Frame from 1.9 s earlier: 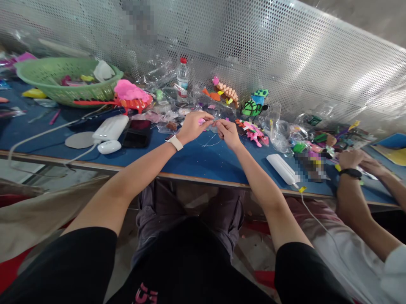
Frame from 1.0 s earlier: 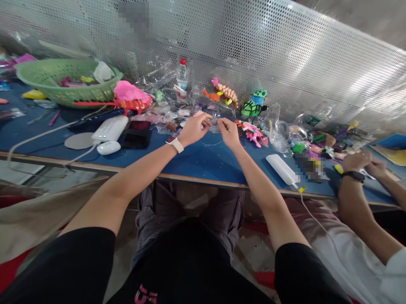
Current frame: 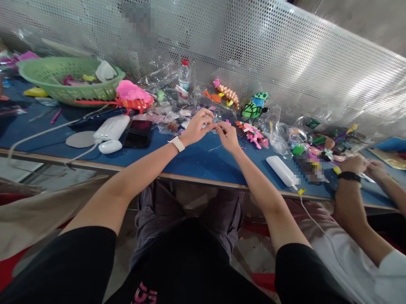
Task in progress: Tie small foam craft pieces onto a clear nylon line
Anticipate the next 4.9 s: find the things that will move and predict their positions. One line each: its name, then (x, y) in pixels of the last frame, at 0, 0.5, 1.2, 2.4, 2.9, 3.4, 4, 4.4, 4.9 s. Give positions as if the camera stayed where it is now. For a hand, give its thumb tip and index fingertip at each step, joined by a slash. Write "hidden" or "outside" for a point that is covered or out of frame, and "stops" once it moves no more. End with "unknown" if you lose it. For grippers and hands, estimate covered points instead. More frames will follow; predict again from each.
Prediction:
left hand: (218, 124)/(210, 131) (214, 123)/(211, 123) (209, 124)/(217, 125) (215, 129)/(210, 127) (216, 117)/(206, 126) (212, 123)/(215, 124) (210, 121)/(216, 118) (212, 123)/(216, 120) (216, 125)/(218, 121)
right hand: (213, 124)/(212, 131) (218, 117)/(215, 126) (214, 121)/(213, 130) (218, 122)/(213, 128) (216, 122)/(212, 128) (223, 114)/(215, 126) (217, 117)/(215, 129) stops

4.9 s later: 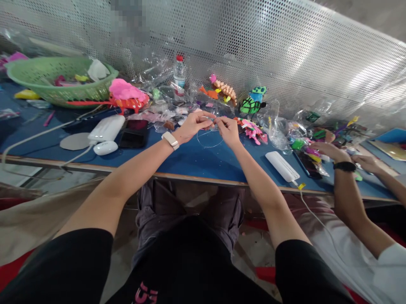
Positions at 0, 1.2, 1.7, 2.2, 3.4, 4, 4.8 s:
left hand: (213, 122)/(215, 118) (209, 110)/(206, 122) (208, 119)/(208, 117) (206, 117)/(209, 116) (210, 122)/(212, 122) (211, 122)/(210, 119) (213, 128)/(209, 124)

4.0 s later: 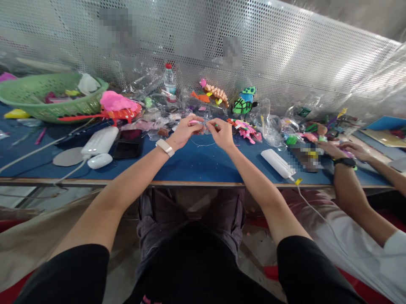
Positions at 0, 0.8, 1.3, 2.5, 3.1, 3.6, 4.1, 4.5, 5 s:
clear nylon line: (203, 145) (205, 151) (202, 151) stops
left hand: (204, 126)/(203, 123) (207, 132)/(202, 128) (200, 116)/(199, 125) (198, 127)/(206, 124) (204, 133)/(204, 130) (214, 136)/(203, 127) (208, 121)/(201, 131) (203, 120)/(196, 127) (202, 128)/(205, 130)

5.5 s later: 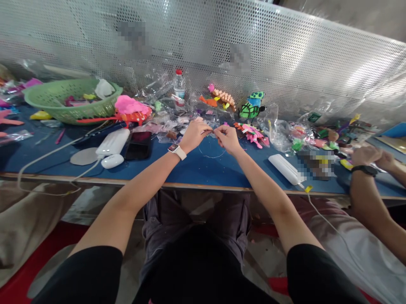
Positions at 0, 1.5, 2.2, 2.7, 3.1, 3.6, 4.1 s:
left hand: (210, 130)/(213, 134) (211, 125)/(207, 132) (211, 129)/(212, 126) (208, 133)/(211, 129) (212, 130)/(208, 133) (209, 127)/(205, 127) (210, 127)/(210, 131)

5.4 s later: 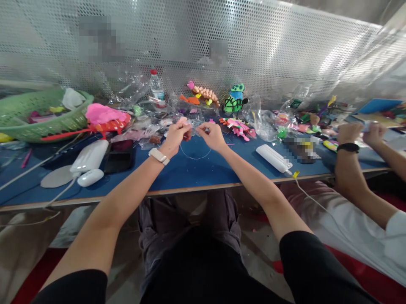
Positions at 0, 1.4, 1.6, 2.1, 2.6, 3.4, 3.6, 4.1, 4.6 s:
left hand: (192, 124)/(189, 134) (194, 134)/(194, 131) (197, 131)/(190, 136) (192, 128)/(190, 129) (194, 131)/(195, 132) (193, 125)/(190, 134) (192, 126)/(189, 130) (192, 130)/(194, 132) (194, 136)/(194, 130)

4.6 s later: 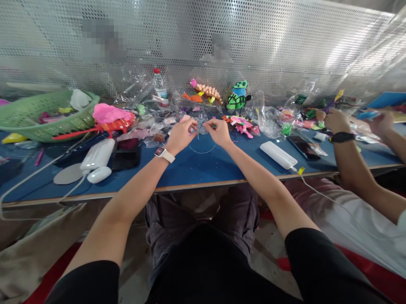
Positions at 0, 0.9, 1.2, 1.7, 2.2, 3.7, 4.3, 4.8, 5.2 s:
clear nylon line: (202, 153) (200, 152) (201, 152) (202, 152) (202, 154) (202, 147) (201, 148) (204, 121) (204, 152)
small yellow foam piece: hidden hidden hidden hidden hidden (241, 155) (226, 140) (200, 138) (200, 138)
left hand: (197, 133)/(198, 127) (192, 126)/(196, 127) (194, 126)/(197, 129) (195, 127)/(199, 125) (197, 123)/(191, 134) (194, 130)/(195, 133) (190, 125)/(192, 125) (184, 118)/(186, 122) (196, 127)/(197, 129)
right hand: (201, 123)/(203, 129) (201, 124)/(203, 131) (200, 123)/(202, 130) (203, 122)/(204, 128) (201, 125)/(202, 130) (210, 126)/(211, 124) (221, 137)/(220, 132) (198, 121)/(201, 132) (192, 124)/(199, 131)

